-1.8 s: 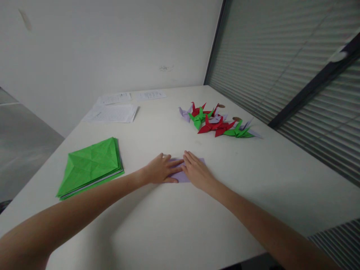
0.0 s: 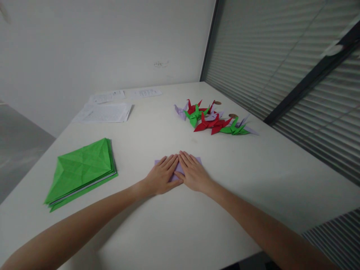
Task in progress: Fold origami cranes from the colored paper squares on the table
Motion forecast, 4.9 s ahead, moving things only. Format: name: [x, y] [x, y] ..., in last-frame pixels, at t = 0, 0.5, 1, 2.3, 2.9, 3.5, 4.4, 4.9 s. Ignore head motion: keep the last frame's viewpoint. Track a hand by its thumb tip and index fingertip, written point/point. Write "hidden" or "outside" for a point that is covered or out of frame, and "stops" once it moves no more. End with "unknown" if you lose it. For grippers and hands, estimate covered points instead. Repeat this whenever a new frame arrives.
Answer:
left hand: [183, 182]/[180, 158] [167, 177]/[169, 159] [188, 186]/[184, 157] [185, 182]/[181, 159] [185, 182]/[182, 158] [186, 189]/[188, 175] [183, 193]/[188, 175] [182, 192]/[185, 179]
right hand: [175, 172]/[178, 155] [175, 172]/[178, 156] [176, 172]/[178, 156] [183, 181]/[181, 161] [193, 182]/[188, 178] [192, 178]/[194, 182] [194, 163]/[192, 167] [185, 158]/[185, 159]

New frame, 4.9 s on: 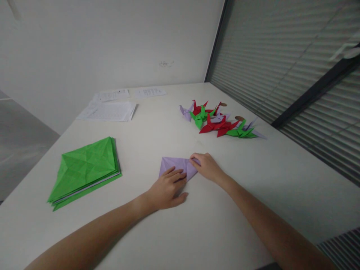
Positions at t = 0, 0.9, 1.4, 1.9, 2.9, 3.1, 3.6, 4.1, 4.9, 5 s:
left hand: [186, 195]/[190, 182] [183, 194]/[187, 188] [176, 188]/[186, 186] [178, 190]/[189, 185] [178, 191]/[191, 182] [177, 191]/[191, 181] [177, 191]/[190, 181] [181, 191]/[189, 180] [186, 196]/[189, 184] [186, 195]/[189, 183]

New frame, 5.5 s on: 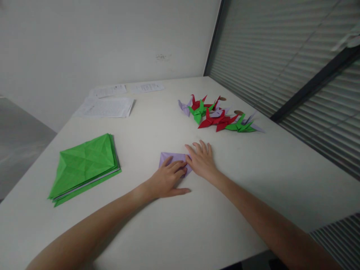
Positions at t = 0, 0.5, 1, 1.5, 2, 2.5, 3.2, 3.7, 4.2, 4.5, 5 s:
lavender origami paper: [179, 161] [180, 162] [180, 162] [180, 162] [181, 163] [182, 163] [182, 163] [174, 152] [194, 163] [192, 169] [190, 176]
left hand: [190, 193]/[189, 173] [191, 193]/[188, 174] [191, 192]/[190, 172] [189, 180]/[188, 173] [187, 173]/[189, 157] [187, 173]/[188, 160] [187, 173]/[189, 160] [185, 167]/[187, 162] [192, 161]/[190, 162] [190, 157]/[188, 153] [189, 155]/[188, 158]
right hand: [187, 155]/[186, 145] [187, 155]/[187, 144] [185, 171]/[184, 158] [185, 181]/[184, 159] [184, 183]/[185, 159] [197, 180]/[198, 157] [203, 160]/[196, 156] [194, 158]/[193, 160] [192, 146]/[194, 134] [191, 150]/[191, 153] [185, 159]/[184, 164]

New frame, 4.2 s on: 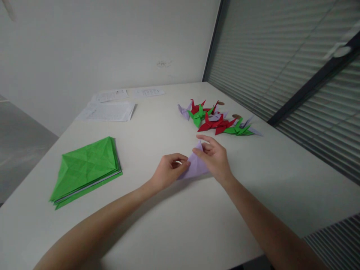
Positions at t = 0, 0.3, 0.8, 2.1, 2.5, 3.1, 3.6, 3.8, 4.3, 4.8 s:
lavender origami paper: [194, 165] [192, 171] [190, 178] [184, 163] [187, 163] stops
left hand: [192, 163]/[190, 164] [190, 159]/[188, 155] [189, 157]/[188, 160] [185, 174]/[182, 173] [182, 186]/[188, 179] [182, 188]/[189, 183] [183, 185]/[192, 177] [182, 182]/[190, 179] [178, 179]/[190, 179] [181, 181]/[191, 181]
right hand: [192, 149]/[194, 137] [191, 153]/[191, 155] [186, 162]/[185, 166] [195, 182]/[183, 169] [199, 169]/[195, 170] [194, 159]/[192, 157] [194, 159]/[192, 158] [193, 159]/[192, 158] [190, 161]/[192, 158] [189, 160]/[192, 158]

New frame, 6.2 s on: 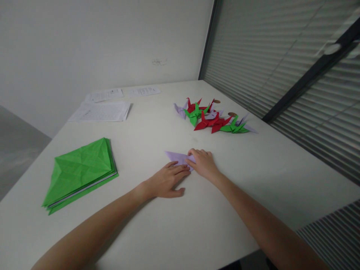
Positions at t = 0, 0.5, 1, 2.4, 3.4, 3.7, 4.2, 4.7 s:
lavender origami paper: [184, 161] [184, 161] [185, 161] [187, 161] [186, 162] [181, 153] [175, 162] [177, 166]
left hand: [184, 191]/[192, 175] [184, 192]/[192, 176] [184, 192]/[192, 176] [183, 192]/[192, 176] [185, 184]/[191, 171] [176, 158]/[167, 144] [166, 148]/[174, 152] [172, 152]/[174, 150]
right hand: [186, 159]/[189, 157] [186, 159]/[189, 157] [188, 158]/[192, 152] [205, 150]/[208, 145] [190, 161]/[190, 158] [189, 155]/[193, 155] [175, 175]/[172, 161] [176, 172]/[177, 163]

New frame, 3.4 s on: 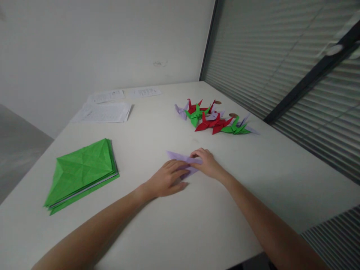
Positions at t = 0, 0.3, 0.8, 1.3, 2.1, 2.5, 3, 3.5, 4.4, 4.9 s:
lavender origami paper: [186, 163] [182, 154] [176, 163] [178, 167] [184, 167] [185, 163] [189, 159] [182, 157] [179, 162] [180, 161]
left hand: [185, 186]/[192, 172] [176, 159]/[167, 145] [167, 149]/[175, 153] [173, 154]/[175, 151] [181, 161]/[182, 163] [181, 163]/[179, 168] [183, 166]/[181, 167] [169, 151]/[168, 154] [180, 175]/[180, 172] [178, 170]/[177, 173]
right hand: [190, 162]/[190, 159] [189, 156]/[193, 157] [176, 177]/[173, 162] [177, 173]/[177, 164] [189, 153]/[189, 157] [188, 154]/[192, 157] [193, 150]/[195, 152] [192, 153]/[194, 156] [189, 163]/[187, 167] [190, 168]/[184, 168]

